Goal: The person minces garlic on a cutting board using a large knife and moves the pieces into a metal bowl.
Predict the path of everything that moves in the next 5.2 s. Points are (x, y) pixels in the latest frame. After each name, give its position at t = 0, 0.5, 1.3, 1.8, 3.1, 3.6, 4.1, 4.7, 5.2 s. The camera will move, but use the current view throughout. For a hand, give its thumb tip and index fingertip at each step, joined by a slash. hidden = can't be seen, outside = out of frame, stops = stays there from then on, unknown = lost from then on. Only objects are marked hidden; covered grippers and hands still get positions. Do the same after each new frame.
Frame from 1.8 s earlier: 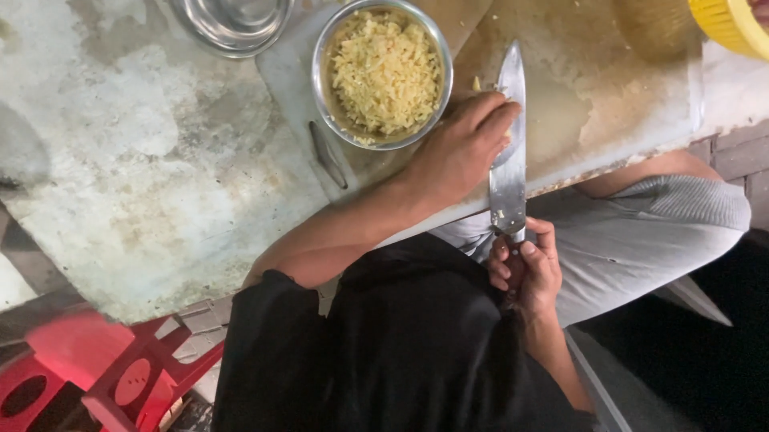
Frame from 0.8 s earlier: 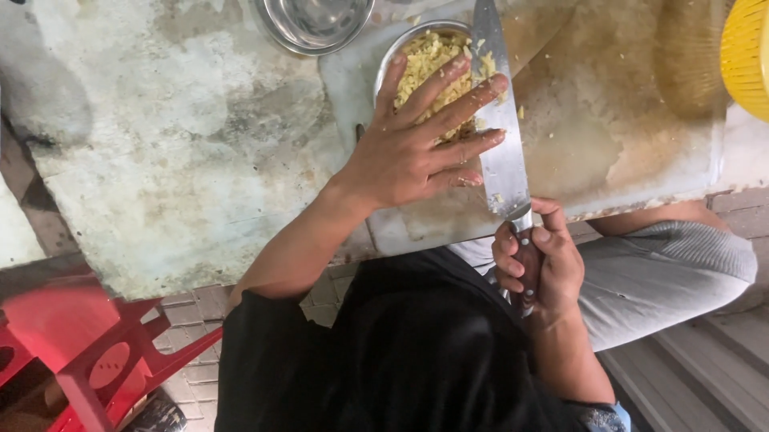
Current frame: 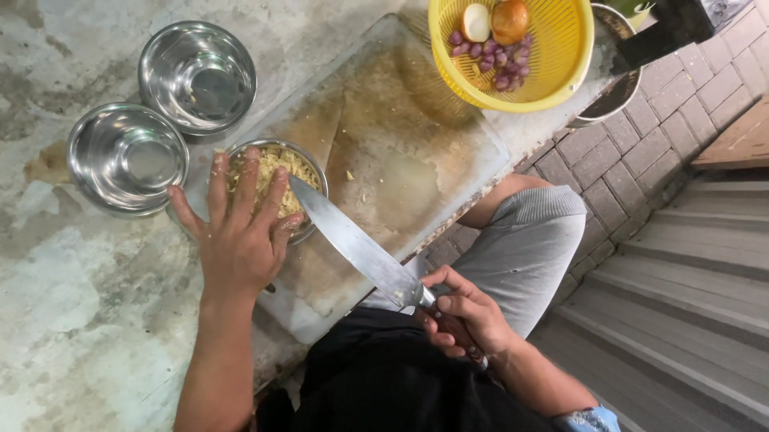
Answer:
large kitchen knife with brown handle: (379, 266) (435, 237) (444, 242) (447, 242) stops
left hand: (299, 213)/(289, 170) (277, 217)/(276, 208) (266, 213)/(259, 219) (267, 222)/(257, 221) (281, 213)/(286, 201) (291, 222)/(278, 210) (284, 216)/(267, 210) (287, 217)/(266, 211) (272, 200)/(268, 196)
right hand: (439, 303)/(428, 287) (489, 295)/(478, 274) (492, 298)/(482, 278) (494, 299)/(484, 279) (490, 297)/(481, 276) stops

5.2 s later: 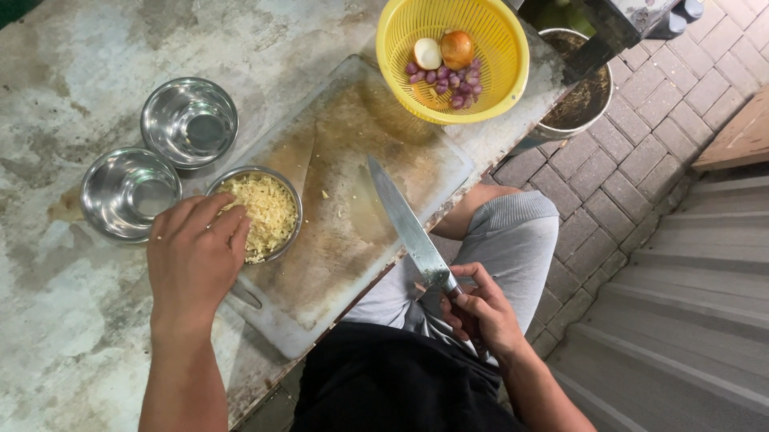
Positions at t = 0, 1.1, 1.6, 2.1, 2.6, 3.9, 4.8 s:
large kitchen knife with brown handle: (419, 245) (420, 245) (421, 245) (421, 248) (424, 251) (435, 250) (412, 244)
left hand: (245, 217)/(241, 213) (239, 217)/(246, 204) (227, 221)/(246, 200) (251, 216)/(251, 198) (322, 205)/(325, 205) (384, 223)/(386, 224) (435, 177)/(432, 167)
right hand: (458, 296)/(451, 275) (458, 297)/(450, 275) (458, 297)/(451, 275) (458, 296)/(451, 273) (461, 301)/(457, 272) (466, 299)/(460, 271) (432, 291)/(421, 269)

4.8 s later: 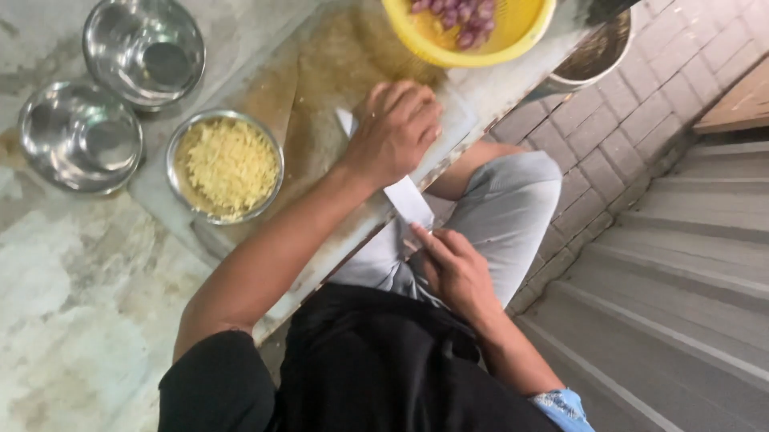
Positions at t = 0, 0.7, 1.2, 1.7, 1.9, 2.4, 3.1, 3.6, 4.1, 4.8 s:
large kitchen knife with brown handle: (406, 200) (411, 193) (411, 199) (401, 194) (405, 204) (402, 217) (432, 205) (415, 172) (376, 105) (389, 88)
left hand: (437, 126)/(435, 115) (461, 136)/(463, 106) (456, 139)/(455, 108) unknown
right hand: (425, 251)/(415, 227) (429, 245)/(416, 220) (427, 250)/(415, 225) (422, 259)/(414, 228) (429, 265)/(425, 230) (426, 277)/(425, 236) (443, 260)/(447, 224) (431, 230)/(433, 192) (405, 173)/(402, 130) (402, 137)/(400, 100)

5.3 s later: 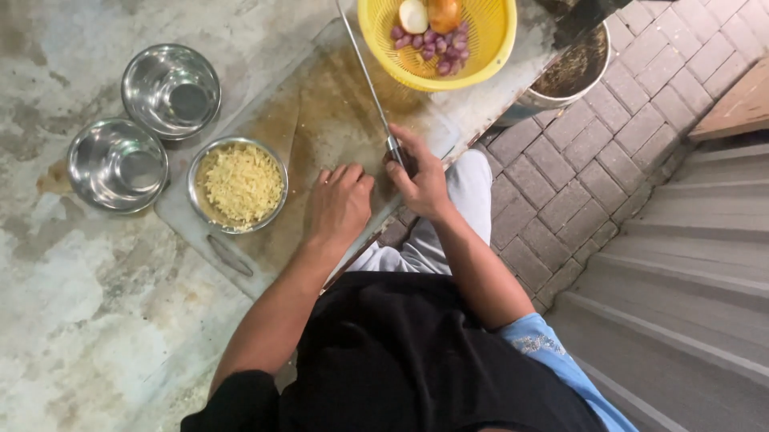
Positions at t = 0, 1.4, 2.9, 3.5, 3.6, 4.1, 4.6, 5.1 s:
large kitchen knife with brown handle: (375, 96) (370, 95) (357, 108) (354, 104) (354, 104) (357, 105) (337, 112) (336, 115)
left hand: (366, 184)/(364, 192) (251, 176)/(254, 169) (371, 136)/(357, 126) (363, 136)/(357, 131) (362, 136)/(356, 131) (342, 161)/(336, 152) (260, 181)/(255, 178) (259, 181)/(251, 179)
right hand: (389, 163)/(393, 124) (389, 165)/(392, 128) (392, 162)/(385, 127) (391, 166)/(384, 130) (391, 166)/(384, 129) (386, 168)/(382, 132) (372, 177)/(366, 141) (371, 177)/(365, 144)

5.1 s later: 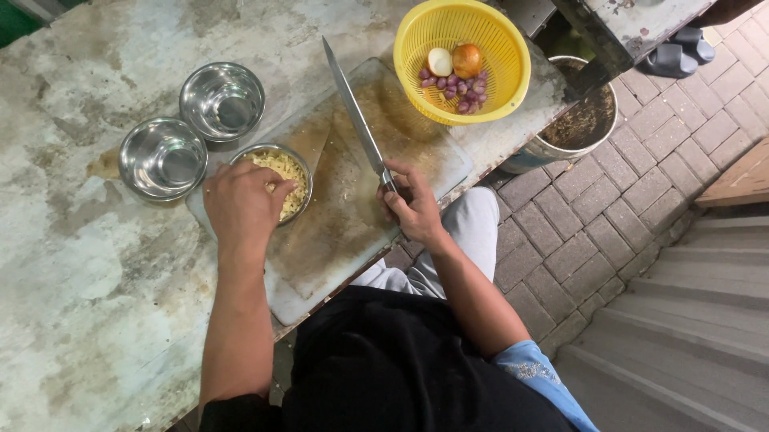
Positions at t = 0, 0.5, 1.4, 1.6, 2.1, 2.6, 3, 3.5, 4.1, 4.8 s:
large kitchen knife with brown handle: (364, 133) (361, 131) (359, 133) (359, 132) (357, 131) (355, 139) (357, 138) (306, 200) (299, 204) (318, 189)
left hand: (286, 185)/(279, 182) (278, 188)/(283, 180) (285, 182)/(272, 171) (295, 174)/(272, 177) (246, 148)/(267, 135) (177, 150)/(256, 119) (168, 154)/(253, 117) (144, 172)/(239, 123) (148, 169)/(245, 120) (145, 174)/(242, 131)
right hand: (389, 192)/(387, 161) (386, 193)/(383, 161) (385, 193)/(382, 162) (385, 194)/(383, 162) (383, 195)/(381, 163) (380, 191)/(376, 166) (382, 193)/(379, 168) (370, 251)/(354, 226) (365, 251)/(349, 228) (371, 233)/(359, 211)

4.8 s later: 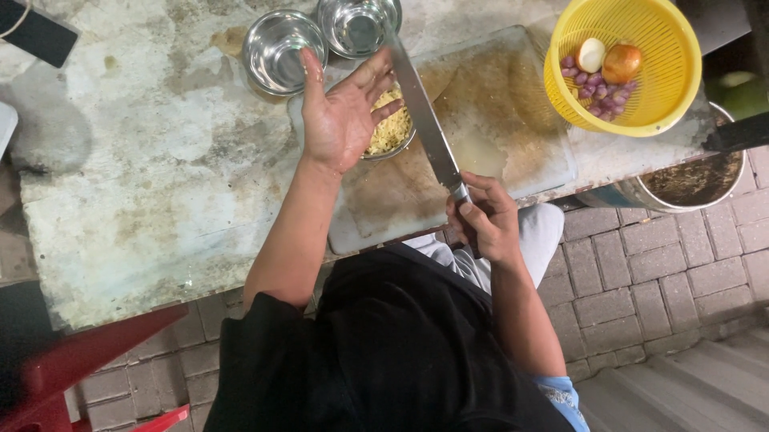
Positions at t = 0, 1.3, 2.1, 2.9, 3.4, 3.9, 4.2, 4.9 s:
large kitchen knife with brown handle: (433, 139) (413, 150) (440, 133) (423, 139) (422, 153) (415, 146) stops
left hand: (302, 58)/(399, 51) (299, 56)/(398, 46) (297, 58)/(398, 47) (297, 60)/(399, 48) (300, 69)/(404, 49) (307, 72)/(410, 46) (312, 77)/(405, 46) (302, 73)/(401, 49)
right hand: (464, 203)/(462, 177) (451, 226)/(449, 201) (462, 211)/(461, 188) (453, 217)/(450, 193) (464, 233)/(458, 212) (451, 226)/(446, 207) stops

